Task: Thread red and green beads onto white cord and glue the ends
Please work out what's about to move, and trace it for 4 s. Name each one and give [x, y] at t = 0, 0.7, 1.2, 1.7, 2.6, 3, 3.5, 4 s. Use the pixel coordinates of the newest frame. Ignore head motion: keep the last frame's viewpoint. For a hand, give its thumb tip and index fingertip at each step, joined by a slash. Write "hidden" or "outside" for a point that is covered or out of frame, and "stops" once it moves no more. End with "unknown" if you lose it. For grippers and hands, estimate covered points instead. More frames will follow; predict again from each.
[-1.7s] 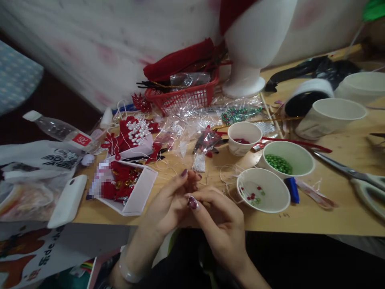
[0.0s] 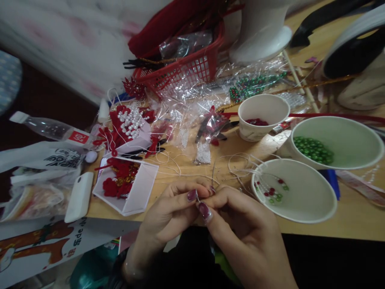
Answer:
thin white cord: [198, 199] [198, 200] [198, 203] [195, 202] [190, 203] [191, 200] [192, 199] [195, 202]
left hand: [201, 196]/[200, 196] [203, 197]/[203, 198] [202, 199]/[204, 199] [196, 201]/[203, 195] [192, 202]/[189, 202] [190, 202]/[191, 197] [190, 195]/[191, 199] [192, 200]/[193, 202]
right hand: [204, 206]/[200, 221] [203, 207]/[202, 223] [204, 207]/[206, 223] [203, 207]/[192, 217] [205, 212]/[188, 210] [204, 211]/[188, 214] [207, 211]/[192, 217] [207, 211]/[192, 217]

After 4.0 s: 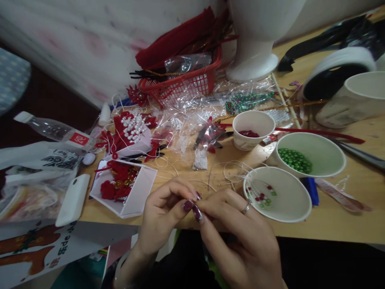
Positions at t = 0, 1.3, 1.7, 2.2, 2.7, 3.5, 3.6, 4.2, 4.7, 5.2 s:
thin white cord: [193, 202] [190, 209] [185, 205] [186, 201] [185, 200] [187, 202] [187, 202] [187, 202] [187, 206] [184, 204]
left hand: [190, 201]/[191, 203] [187, 210]/[189, 207] [182, 203]/[187, 201] [183, 198]/[187, 202] [182, 198]/[189, 199] [183, 204]/[190, 203] [183, 203]/[191, 203] [183, 198]/[189, 193] [185, 206]/[190, 207] [181, 202]/[183, 201]
right hand: [204, 210]/[190, 216] [203, 219]/[184, 216] [198, 215]/[184, 213] [195, 214]/[180, 212] [196, 210]/[181, 207] [197, 213]/[183, 212] [197, 212]/[184, 212] [195, 213]/[182, 213] [195, 215]/[182, 218] [194, 211]/[178, 211]

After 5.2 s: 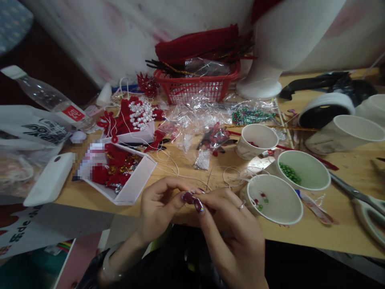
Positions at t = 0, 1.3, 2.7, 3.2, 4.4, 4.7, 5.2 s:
thin white cord: [194, 196] [194, 201] [195, 203] [196, 205] [195, 205] [194, 204] [193, 209]
left hand: [191, 194]/[192, 193] [190, 203]/[193, 199] [190, 206]/[195, 201] [190, 208]/[196, 202] [193, 208]/[198, 201] [190, 206]/[193, 201] [189, 212]/[193, 209]
right hand: [202, 204]/[189, 202] [206, 212]/[193, 215] [204, 211]/[192, 213] [204, 212]/[190, 212] [203, 215]/[190, 212] [203, 213]/[190, 210] [203, 218]/[189, 216]

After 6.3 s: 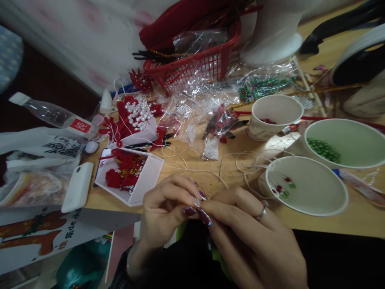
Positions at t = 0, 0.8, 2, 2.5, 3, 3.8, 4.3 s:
thin white cord: [196, 206] [193, 200] [60, 148] [77, 143] [106, 112] [81, 151] [150, 143]
left hand: [192, 210]/[197, 206] [179, 197]/[182, 198] [87, 146]/[56, 161] [94, 145]/[64, 161] [60, 131]/[14, 166] [78, 118]/[35, 142] [149, 142]/[141, 148]
right hand: [211, 219]/[192, 215] [212, 208]/[195, 211] unknown

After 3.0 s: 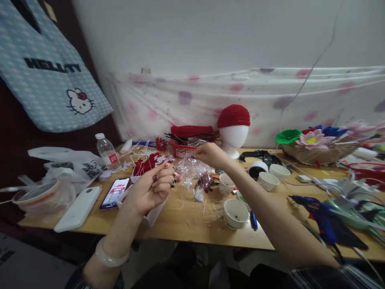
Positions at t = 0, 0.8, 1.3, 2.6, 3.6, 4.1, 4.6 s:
thin white cord: [178, 163] [182, 172] [197, 175] [204, 192] [195, 201] [204, 210] [206, 215]
blue hot glue gun: [316, 211] [316, 211] [316, 211] [316, 211] [316, 211] [317, 208] [267, 228]
left hand: [166, 165]/[156, 171] [164, 161]/[158, 166] [184, 177]/[184, 177] [206, 182]/[208, 190] [190, 194]/[188, 196] [196, 207]/[195, 211] [199, 212]/[197, 217]
right hand: [189, 151]/[191, 150] [201, 170]/[195, 180] [214, 192]/[216, 171] [204, 193]/[205, 191] unknown

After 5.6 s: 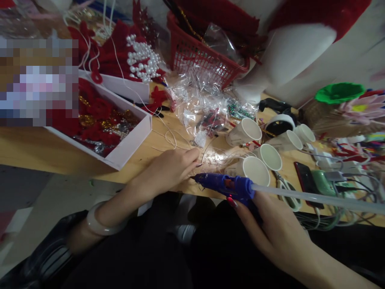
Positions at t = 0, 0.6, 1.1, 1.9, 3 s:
right hand: [237, 198]/[239, 205] [236, 198]/[235, 202] [237, 196]/[240, 206] [237, 197]/[242, 208] [228, 197]/[233, 206]

